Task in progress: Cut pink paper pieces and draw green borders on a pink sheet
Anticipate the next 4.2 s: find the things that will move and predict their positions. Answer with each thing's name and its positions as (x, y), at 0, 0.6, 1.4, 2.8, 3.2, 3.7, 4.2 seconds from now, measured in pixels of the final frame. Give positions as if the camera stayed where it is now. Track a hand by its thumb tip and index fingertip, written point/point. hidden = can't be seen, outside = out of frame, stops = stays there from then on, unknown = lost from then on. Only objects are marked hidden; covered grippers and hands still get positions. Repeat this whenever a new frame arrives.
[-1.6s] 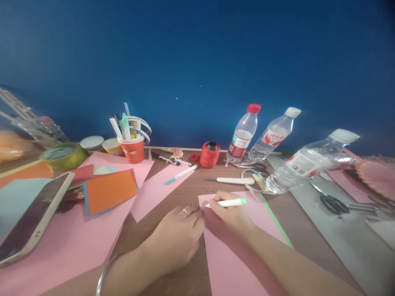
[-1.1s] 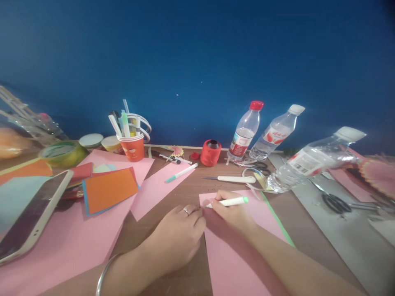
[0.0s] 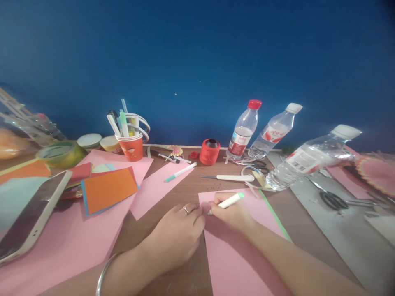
white marker with green end: (228, 202) (233, 194) (232, 210) (234, 211) (234, 200) (235, 213) (234, 213)
pink sheet with green border: (244, 243) (246, 244) (249, 246) (248, 243) (248, 241) (248, 235) (249, 233)
left hand: (196, 229)/(203, 219) (199, 240)/(198, 240) (194, 249)/(199, 238) (196, 250)/(202, 238) (194, 248)/(202, 240) (194, 248)/(205, 237) (195, 250)/(206, 235)
right hand: (212, 205)/(222, 212) (215, 195)/(216, 201) (216, 210)/(226, 219) (219, 218)/(227, 224) (219, 206)/(224, 212) (217, 213)/(222, 220) (217, 213)/(223, 221)

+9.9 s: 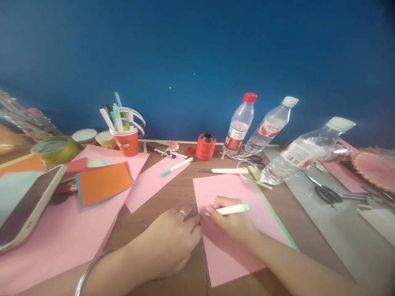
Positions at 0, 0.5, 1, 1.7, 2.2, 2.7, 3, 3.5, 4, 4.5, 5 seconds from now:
pink sheet with green border: (241, 223) (241, 223) (241, 223) (239, 215) (239, 214) (239, 214) (239, 214) (239, 214) (239, 214) (238, 215) (238, 211)
left hand: (190, 240)/(196, 233) (189, 241)/(196, 233) (190, 240)/(195, 234) (185, 237)/(197, 233) (189, 242)/(199, 230) (188, 242)/(199, 228) (188, 243)/(198, 231) (190, 243)/(201, 228) (189, 243)/(199, 231) (189, 242)/(199, 230) (195, 258)/(201, 240)
right hand: (210, 208)/(222, 219) (210, 211)/(223, 220) (212, 213)/(223, 220) (213, 210)/(221, 215) (209, 209)/(221, 219) (210, 214)/(225, 222) (213, 216)/(226, 222) (210, 213)/(224, 222) (213, 221)/(225, 227) (213, 221)/(225, 227) (212, 209)/(221, 216)

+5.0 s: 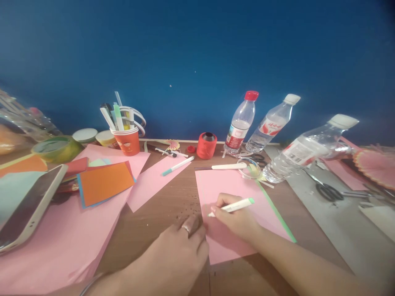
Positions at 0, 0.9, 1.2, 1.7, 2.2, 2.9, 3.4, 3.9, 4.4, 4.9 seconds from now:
white marker with green end: (233, 206) (227, 212) (227, 213) (227, 213) (228, 215) (227, 215) (228, 217) (227, 224) (228, 219) (229, 210)
pink sheet with green border: (239, 210) (234, 197) (234, 197) (234, 197) (234, 197) (234, 198) (234, 198) (234, 198) (234, 197) (233, 212)
left hand: (197, 257)/(203, 239) (187, 243)/(196, 227) (187, 244)/(193, 230) (187, 247)/(193, 230) (187, 249)/(193, 231) (188, 249)/(195, 231) (188, 247)/(196, 229) (188, 248)/(198, 228) (185, 248)/(200, 226) (190, 262)/(191, 255)
right hand: (213, 208)/(223, 214) (208, 210)/(213, 216) (209, 212)/(213, 218) (208, 213)/(214, 220) (209, 217)/(215, 223) (209, 216)/(213, 223) (210, 220)/(213, 226) (210, 228)/(214, 234) (211, 229)/(217, 233) (214, 219)/(221, 221)

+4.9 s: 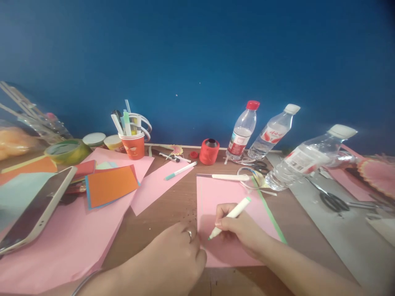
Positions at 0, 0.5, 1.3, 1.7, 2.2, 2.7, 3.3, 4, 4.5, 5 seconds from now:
white marker with green end: (231, 216) (245, 202) (247, 197) (223, 204) (220, 212) stops
pink sheet with green border: (236, 219) (243, 241) (246, 248) (253, 242) (250, 233) stops
left hand: (192, 268)/(193, 262) (191, 248)/(199, 240) (195, 254)/(200, 249) (198, 263)/(204, 248) (197, 252)/(197, 235) stops
right hand: (217, 225)/(223, 227) (227, 195)/(221, 200) (232, 191)/(226, 197) (209, 204)/(211, 207) (206, 209)/(206, 215) stops

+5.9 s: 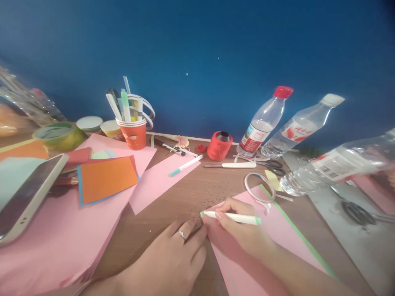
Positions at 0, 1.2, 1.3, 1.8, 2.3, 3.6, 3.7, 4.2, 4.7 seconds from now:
white marker with green end: (233, 217) (239, 221) (241, 222) (235, 218) stops
left hand: (200, 266)/(206, 249) (207, 272)/(203, 260) (207, 272)/(203, 259) (206, 265)/(201, 252) (207, 264)/(201, 252) (205, 267)/(204, 251) (205, 266)/(203, 251) (205, 267)/(203, 253) (206, 269)/(202, 254)
right hand: (217, 214)/(218, 222) (222, 216)/(228, 226) (223, 216)/(229, 227) (221, 215)/(225, 224) (220, 214)/(225, 223) (220, 216)/(222, 223) (219, 216)/(221, 222) (219, 213)/(221, 220) (219, 216)/(224, 224)

